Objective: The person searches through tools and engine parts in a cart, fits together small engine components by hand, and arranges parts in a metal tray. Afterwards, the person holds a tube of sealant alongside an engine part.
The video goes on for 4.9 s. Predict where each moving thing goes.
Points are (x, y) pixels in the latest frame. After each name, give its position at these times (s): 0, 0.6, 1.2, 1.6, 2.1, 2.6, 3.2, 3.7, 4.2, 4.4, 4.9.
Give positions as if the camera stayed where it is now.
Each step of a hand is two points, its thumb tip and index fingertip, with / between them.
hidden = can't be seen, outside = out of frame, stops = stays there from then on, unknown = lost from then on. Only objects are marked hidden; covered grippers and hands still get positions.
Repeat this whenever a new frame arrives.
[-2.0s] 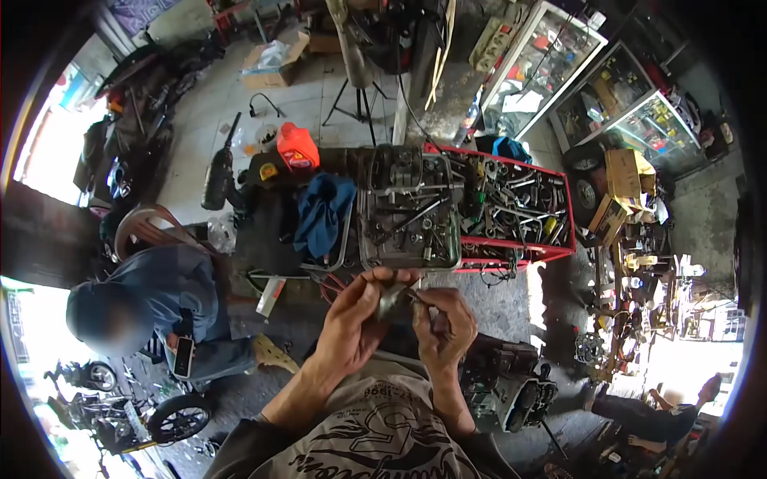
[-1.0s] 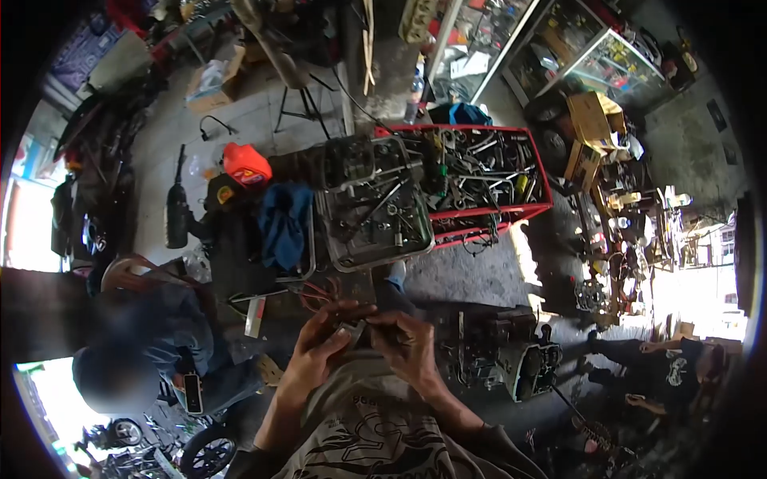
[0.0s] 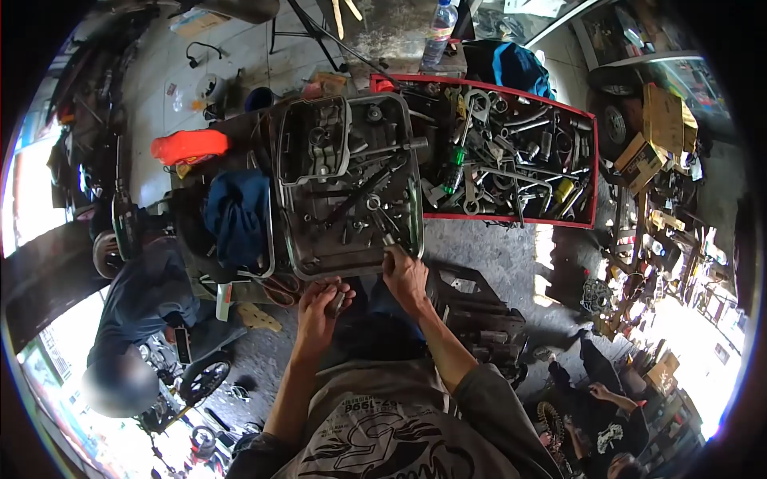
small silver metal engine part: (337, 301) (350, 271) (335, 270) (323, 254) (328, 272) (319, 289) hidden hidden (272, 342) stops
grey metal valve cover: (314, 140) (314, 140) (314, 140) (314, 140) (314, 140) (314, 140) (314, 140) (291, 177) (261, 280) (266, 285) (265, 287)
chrome socket: (388, 242) (355, 243) stops
left hand: (332, 289)/(337, 280) (351, 254)/(353, 250) (335, 255)/(337, 249) (325, 240)/(324, 231) (330, 258)/(330, 251) (325, 275)/(328, 268) (297, 191)/(310, 204) (270, 216)/(275, 216) (256, 321)/(260, 319) (264, 326)/(268, 325) (260, 326)/(263, 326)
right hand: (388, 259)/(388, 251) (406, 226)/(405, 220) (391, 220)/(395, 214) (398, 223)/(399, 224) (403, 220)/(406, 224) (440, 211)/(471, 172) (389, 235)/(388, 232) (407, 205)/(409, 201) (323, 148)/(315, 132) (327, 153)/(318, 144) (377, 176)/(387, 173)

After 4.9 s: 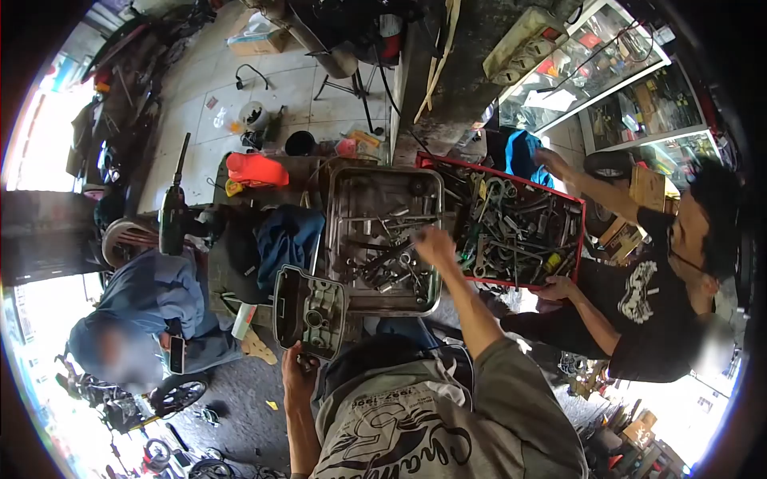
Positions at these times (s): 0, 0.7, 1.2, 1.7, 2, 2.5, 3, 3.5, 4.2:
small silver metal engine part: (307, 363) (306, 368) (311, 374) (309, 378) (308, 371) (308, 358) (312, 346) (317, 341) (320, 293)
grey metal valve cover: (310, 311) (313, 318) (314, 326) (309, 328) (311, 320) (310, 306) (316, 294) (324, 290) (334, 241)
black-handled ratchet wrench: (391, 254) (391, 254) (392, 250) (388, 220) (394, 212) stops
small metal bolts: hidden hidden hidden hidden hidden (381, 264) (409, 265) (422, 263) hidden
left hand: (295, 345)/(297, 346) (297, 348)/(299, 351) (298, 356)/(301, 359) (296, 359)/(299, 362) (297, 354)/(300, 351) (295, 341)/(298, 340) (300, 329)/(302, 325) (308, 324)/(309, 323) (314, 272)/(317, 272)
right hand: (414, 237)/(420, 236) (395, 278)/(396, 270) (415, 244)/(412, 227) (408, 204)/(404, 191) (379, 268)/(378, 264) (384, 258)/(379, 254) (419, 251)/(402, 245) (429, 252)/(411, 245) (432, 242)/(434, 248)

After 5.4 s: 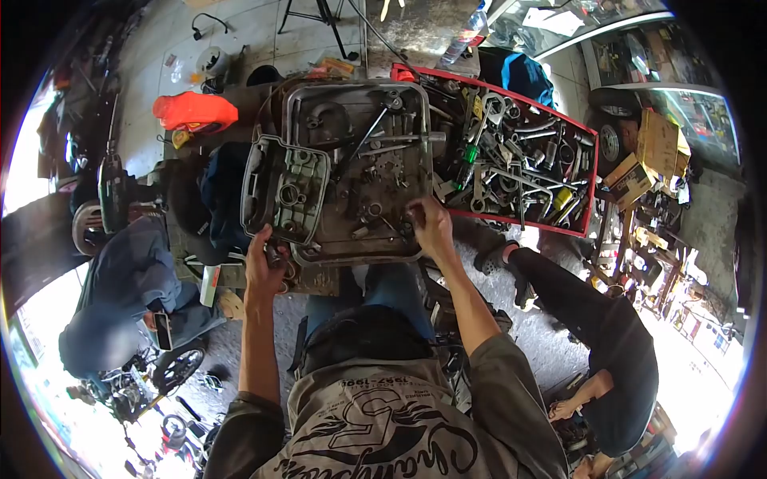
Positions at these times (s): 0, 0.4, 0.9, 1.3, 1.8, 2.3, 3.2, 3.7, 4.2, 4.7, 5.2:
silver ring spanner: (381, 218) (381, 218) (381, 218) (381, 218) (381, 218) (381, 218) (381, 218) (385, 209) (391, 197) stops
left hand: (265, 229)/(269, 228) (267, 233)/(269, 230) (276, 242)/(273, 231) (272, 231)/(273, 234) (270, 235)/(270, 231) (278, 249)/(269, 234) (265, 239)/(270, 240) stops
right hand: (413, 214)/(411, 207) (422, 210)/(418, 199) (439, 210)/(415, 188) (435, 217)/(414, 184) (419, 202)/(416, 191) (407, 204)/(407, 194) (411, 183)/(404, 175) (386, 223)/(382, 202) (395, 190)/(400, 176) (364, 227)/(375, 210) (401, 216)/(405, 202)

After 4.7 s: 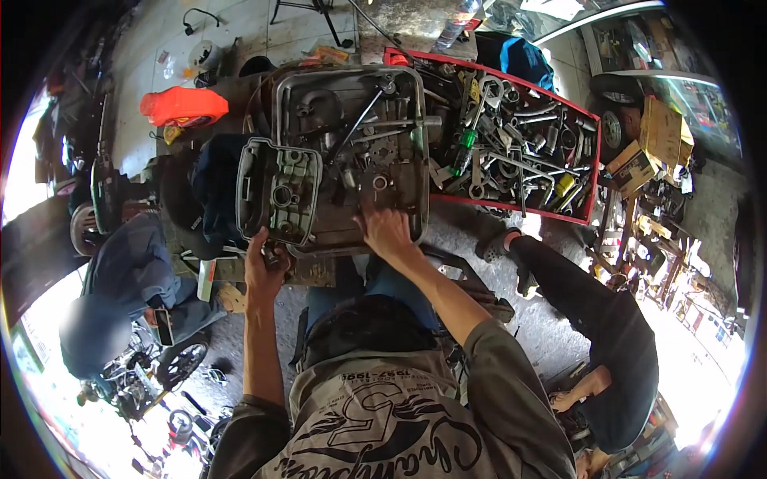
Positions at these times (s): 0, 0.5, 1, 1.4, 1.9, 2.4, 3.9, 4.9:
small silver metal engine part: (272, 257) (271, 255) (267, 261) (266, 262) (266, 265) (267, 264) (300, 240) (292, 373)
grey metal valve cover: (279, 192) (274, 190) (263, 194) (263, 195) (261, 200) (261, 199) (306, 167) (306, 167)
small metal bolts: hidden hidden hidden hidden hidden hidden (385, 230) (348, 396)
left hand: (263, 230)/(266, 230) (258, 230)/(264, 230) (271, 249)/(256, 231) (251, 240)/(258, 237) (252, 243)/(255, 248) (254, 242)/(256, 247) (294, 212)/(302, 219) (293, 374)/(299, 358)
right hand: (359, 216)/(370, 198) (397, 203)/(401, 189) (401, 215)/(412, 191) (392, 213)/(404, 198) (381, 164)/(388, 138) (388, 163)/(391, 148) (393, 234)/(373, 229) (370, 402)/(345, 369)

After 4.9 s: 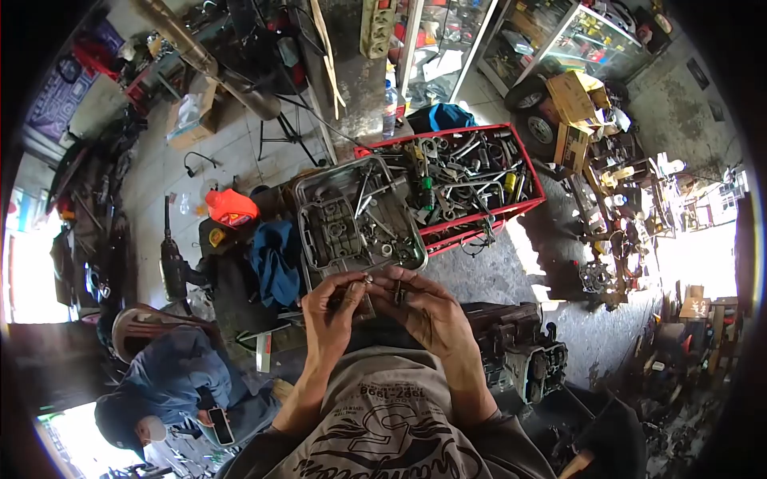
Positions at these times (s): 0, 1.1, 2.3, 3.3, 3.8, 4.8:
small silver metal engine part: (358, 287) (398, 343) (422, 415) (362, 318) (354, 321) (345, 335)
grey metal valve cover: (330, 229) (330, 229) (330, 229) (330, 229) (337, 228) (334, 186)
left hand: (359, 284)/(361, 273) (400, 336)/(408, 333) (408, 402)/(426, 393) (342, 308)/(370, 314) (335, 324)/(356, 314) (327, 338)/(346, 326)
right hand: (414, 286)/(391, 272) (422, 332)/(420, 330) (430, 429)/(432, 423) (369, 255)/(371, 248) (366, 239)/(361, 233) (354, 194)/(353, 189)

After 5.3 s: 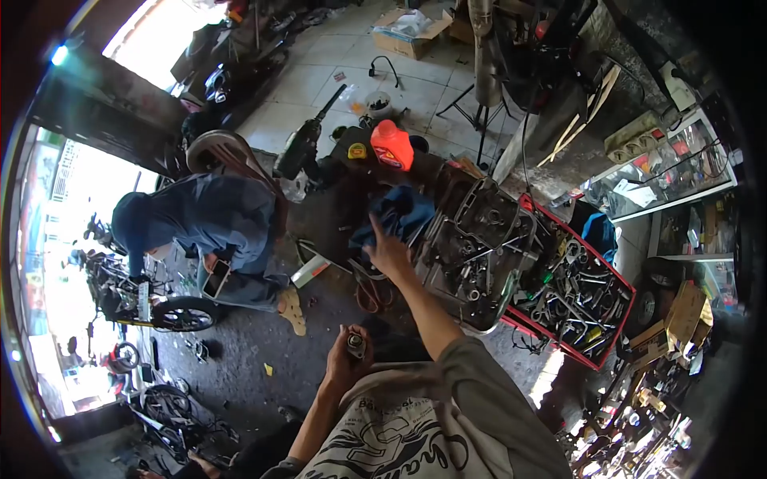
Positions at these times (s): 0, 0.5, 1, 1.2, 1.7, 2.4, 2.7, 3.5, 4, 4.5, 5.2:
small silver metal engine part: (356, 345) (315, 322) (307, 319) (303, 325) (335, 359) (320, 473) outside outside hidden hidden (402, 476)
blue cloth: (395, 218) (460, 213) (494, 222) stops
sealant tube: hidden (371, 251) (376, 243) (389, 241) (372, 361) outside outside outside outside outside outside
left hand: (342, 326)/(361, 338) (302, 305)/(313, 310) (294, 309)/(310, 311) (292, 316)/(306, 317) (346, 347)/(349, 348) (336, 478)/(332, 475) outside outside outside outside outside/(414, 475)
right hand: (369, 247)/(377, 218) (477, 227)/(484, 218) (378, 251)/(388, 242) (376, 250)/(396, 238) (366, 348)/(368, 346) outside outside outside outside outside outside

